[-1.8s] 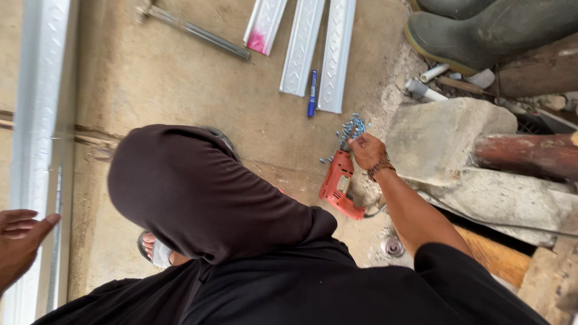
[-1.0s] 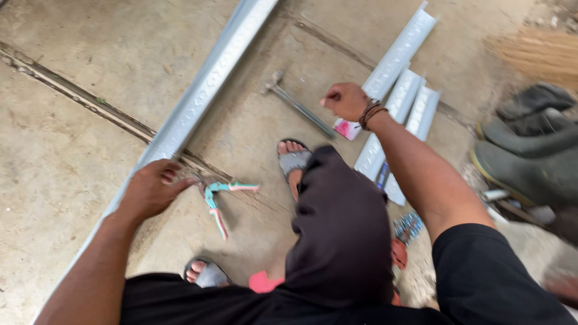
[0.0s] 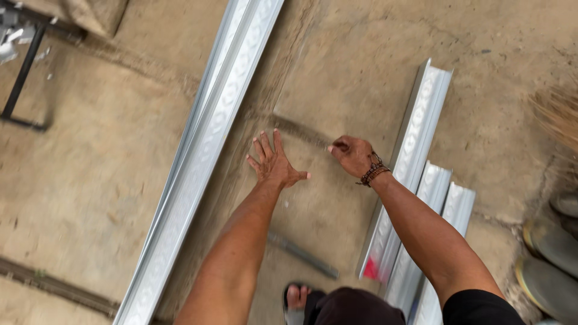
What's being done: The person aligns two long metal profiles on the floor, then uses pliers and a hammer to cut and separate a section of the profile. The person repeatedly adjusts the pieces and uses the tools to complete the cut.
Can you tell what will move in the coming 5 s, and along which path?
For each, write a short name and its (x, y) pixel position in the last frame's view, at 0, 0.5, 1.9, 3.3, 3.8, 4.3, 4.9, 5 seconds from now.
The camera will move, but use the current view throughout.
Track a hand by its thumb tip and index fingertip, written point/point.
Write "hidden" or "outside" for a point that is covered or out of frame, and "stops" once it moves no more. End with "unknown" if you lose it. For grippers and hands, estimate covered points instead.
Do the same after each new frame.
red and black handled pliers: hidden hidden (377, 93) (38, 212) (173, 324) outside outside outside
left hand: (310, 178)/(273, 129) (298, 217)/(256, 168) (280, 216)/(255, 177) outside outside outside outside outside
right hand: (331, 149)/(336, 147) (326, 36)/(341, 11) (379, 113)/(397, 104) (86, 236)/(92, 222) (193, 321)/(193, 312) outside outside outside

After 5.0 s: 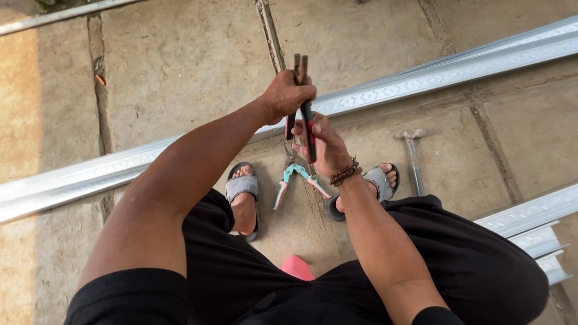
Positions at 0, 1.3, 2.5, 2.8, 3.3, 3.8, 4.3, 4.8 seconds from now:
red and black handled pliers: (302, 101) (299, 198) (312, 189) (311, 185) (307, 153) (337, 150) (362, 129) (361, 119)
long silver metal profile with notch cuts: (271, 125) (297, 123) (295, 129) (295, 130) (294, 123) (296, 129) (286, 137) (291, 127)
left hand: (313, 91)/(308, 96) (236, 156)/(229, 129) (242, 160)/(235, 133) (242, 158)/(235, 131) (241, 151)/(234, 123) (244, 154)/(237, 132) (230, 156)/(225, 138) (237, 154)/(228, 131)
right hand: (320, 124)/(307, 115) (303, 217)/(309, 214) (309, 205)/(317, 213) (311, 201)/(313, 206) (311, 169)/(303, 166) (322, 161)/(323, 162) (343, 118)/(341, 123) (352, 114)/(352, 115)

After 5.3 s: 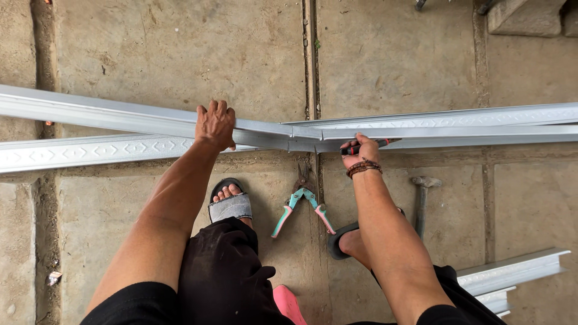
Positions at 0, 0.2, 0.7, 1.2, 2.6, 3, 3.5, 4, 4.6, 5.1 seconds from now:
red and black handled pliers: (370, 146) (367, 147) (366, 150) (328, 168) (318, 166) stops
left hand: (234, 149)/(228, 119) (237, 147)/(228, 120) (240, 152)/(228, 125) (237, 148)/(226, 121) (240, 146)/(236, 121) (241, 147)/(236, 120) (243, 148)/(236, 121) (242, 144)/(236, 119) (305, 150)/(269, 140) (334, 167)/(325, 177)
right hand: (358, 134)/(359, 135) (359, 134)/(358, 140) (353, 147)/(351, 150) (326, 184)/(319, 181) (310, 175)/(312, 178) (317, 184)/(316, 184) (318, 184)/(317, 183) stops

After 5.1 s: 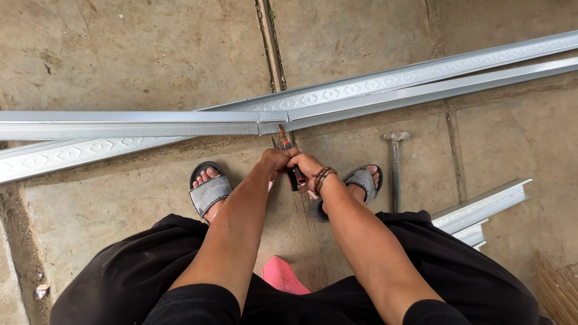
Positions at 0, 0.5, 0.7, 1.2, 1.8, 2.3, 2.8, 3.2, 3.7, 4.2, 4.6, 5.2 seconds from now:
left hand: (301, 151)/(294, 163) (305, 154)/(294, 167) (305, 158)/(295, 168) (303, 149)/(294, 165) (248, 105)/(252, 131) (292, 129)/(288, 148) (300, 147)/(289, 160) (300, 151)/(288, 160) (236, 110)/(225, 139) (243, 107)/(221, 138) (243, 104)/(222, 136) (298, 154)/(290, 163)

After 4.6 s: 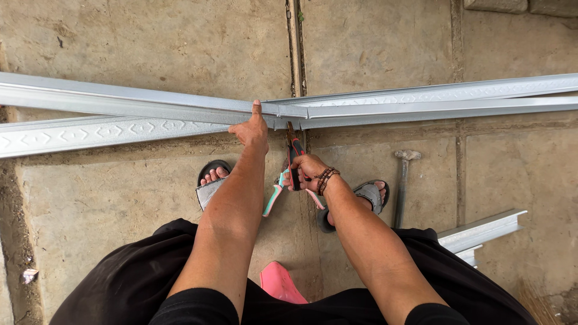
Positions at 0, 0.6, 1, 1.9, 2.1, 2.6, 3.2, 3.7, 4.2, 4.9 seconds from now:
red and black handled pliers: (294, 150) (294, 151) (292, 152) (291, 150) (289, 148) (289, 152) (287, 152) (284, 151) stops
left hand: (257, 100)/(231, 130) (308, 157)/(298, 165) (240, 100)/(235, 130) (245, 101)/(223, 129) stops
right hand: (291, 164)/(290, 167) (288, 169)/(288, 176) (288, 176)/(286, 175) (289, 166)/(287, 167) (285, 165)/(284, 167) (282, 170)/(283, 172) (283, 172)/(280, 171) (277, 169)/(279, 169) (279, 173)/(280, 176) (276, 176)/(276, 174)

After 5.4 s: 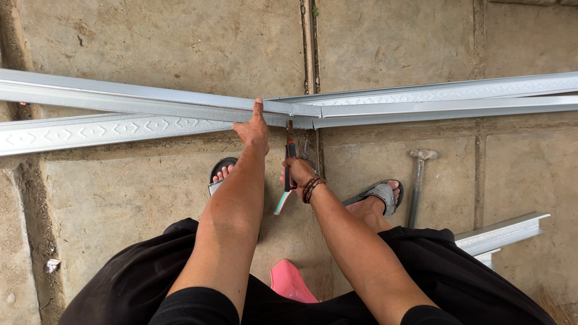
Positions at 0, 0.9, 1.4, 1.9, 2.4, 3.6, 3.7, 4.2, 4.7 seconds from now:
red and black handled pliers: (291, 150) (291, 150) (297, 153) (301, 150) stops
right hand: (285, 160)/(283, 164) (281, 166)/(284, 170) (293, 171)/(294, 173) (294, 164)/(294, 167) (294, 166)/(293, 169) (303, 166)/(302, 168) stops

